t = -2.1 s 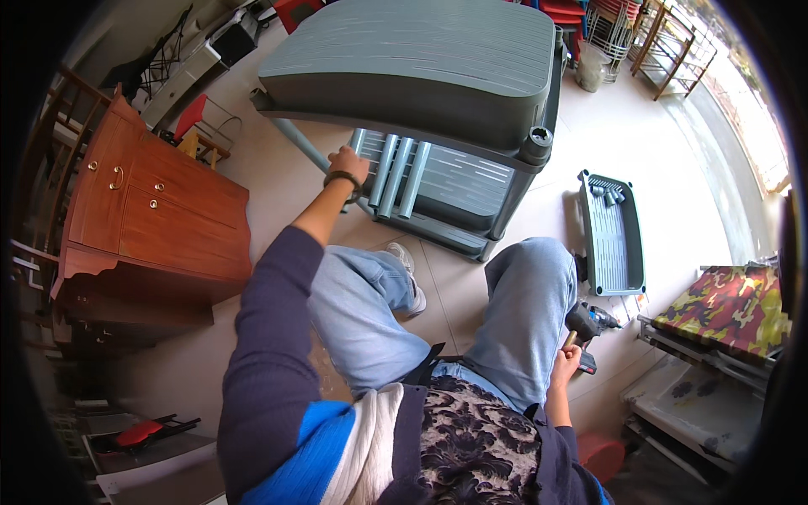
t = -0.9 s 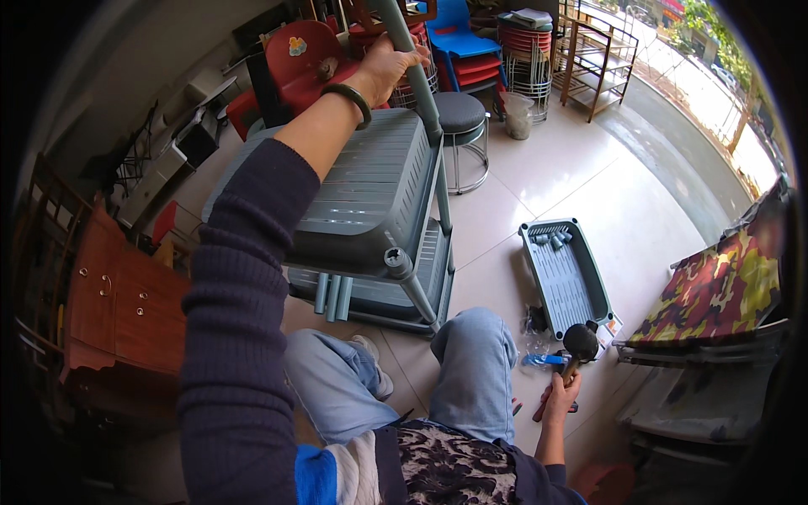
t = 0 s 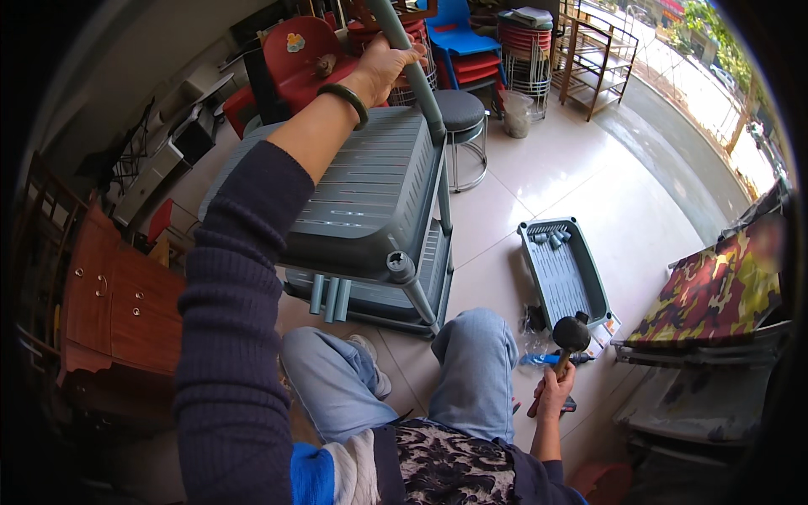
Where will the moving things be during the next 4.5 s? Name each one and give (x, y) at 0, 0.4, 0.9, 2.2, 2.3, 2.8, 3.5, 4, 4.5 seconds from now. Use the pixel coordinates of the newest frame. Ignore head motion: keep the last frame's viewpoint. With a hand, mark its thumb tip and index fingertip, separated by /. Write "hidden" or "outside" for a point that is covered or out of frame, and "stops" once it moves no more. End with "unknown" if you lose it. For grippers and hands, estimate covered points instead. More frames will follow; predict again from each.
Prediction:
black rubber mallet with wooden handle: (566, 350) (563, 349) (566, 349) outside hidden hidden hidden hidden outside
grey plastic pole: (407, 53) (415, 45) (431, 43) (426, 29) (416, 33) (418, 34) (423, 38) (427, 40) (430, 41)
left hand: (420, 49)/(415, 42) (438, 51)/(434, 44) (465, 34)/(453, 53) (457, 13)/(447, 14) (444, 16)/(435, 19) (450, 21)/(442, 23) (454, 21)/(446, 25) (457, 27)/(448, 28) (456, 33)/(448, 30)

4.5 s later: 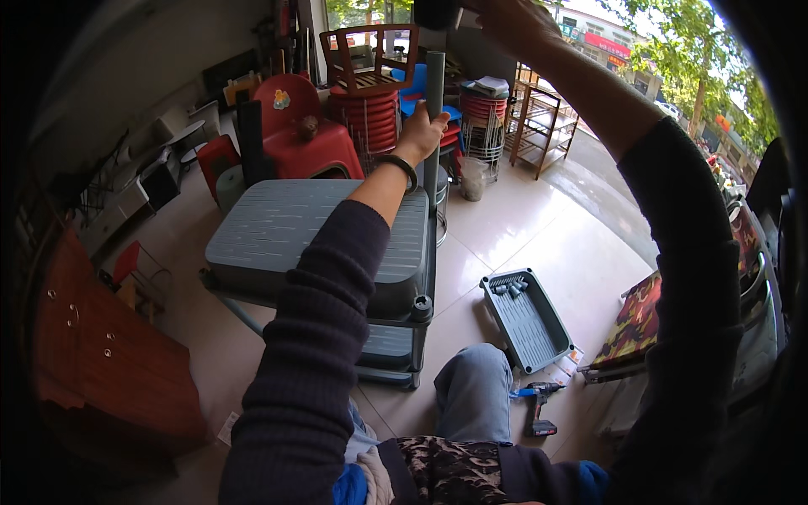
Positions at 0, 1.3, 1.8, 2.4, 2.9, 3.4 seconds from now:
black rubber mallet with wooden handle: (452, 10) (551, 358) (552, 353) (557, 355) (624, 167) outside
grey plastic pole: (433, 124) (427, 166) stops
grey plastic pole: hidden (260, 349) (400, 239) (407, 225) (423, 207) (445, 169)
left hand: (446, 114)/(438, 110) (260, 371)/(250, 365) (404, 237)/(407, 209) (427, 224)/(425, 213) (465, 222)/(445, 250) (468, 225)/(452, 243)
right hand: (484, 29)/(469, 25) (552, 374)/(546, 372) (550, 369)/(541, 365) (557, 372)/(549, 371) (629, 222)/(630, 188) outside

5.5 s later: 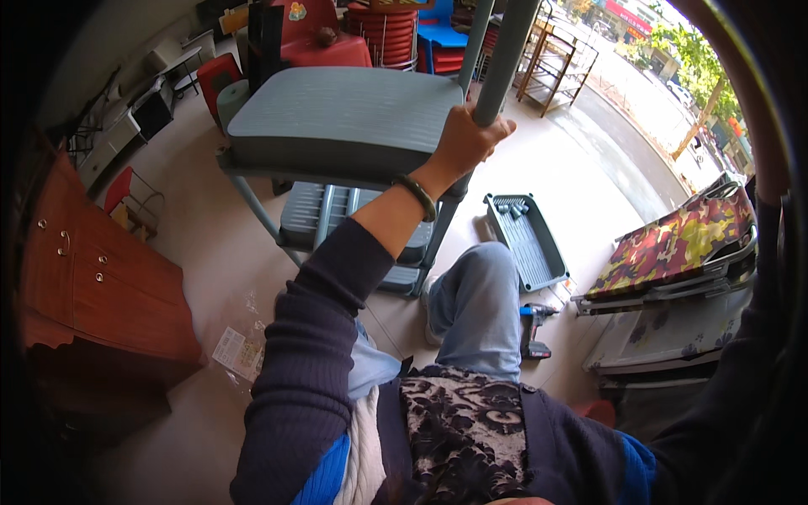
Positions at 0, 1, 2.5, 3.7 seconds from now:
black rubber mallet with wooden handle: hidden (678, 122) (532, 46) outside
grey plastic pole: (500, 73) (521, 18) (468, 30) (468, 30)
grey plastic pole: (324, 215) (324, 215) (263, 41) (276, 34)
left hand: (546, 125)/(530, 133) (538, 48)/(512, 43) (256, 29)/(258, 30) (286, 26)/(281, 43)

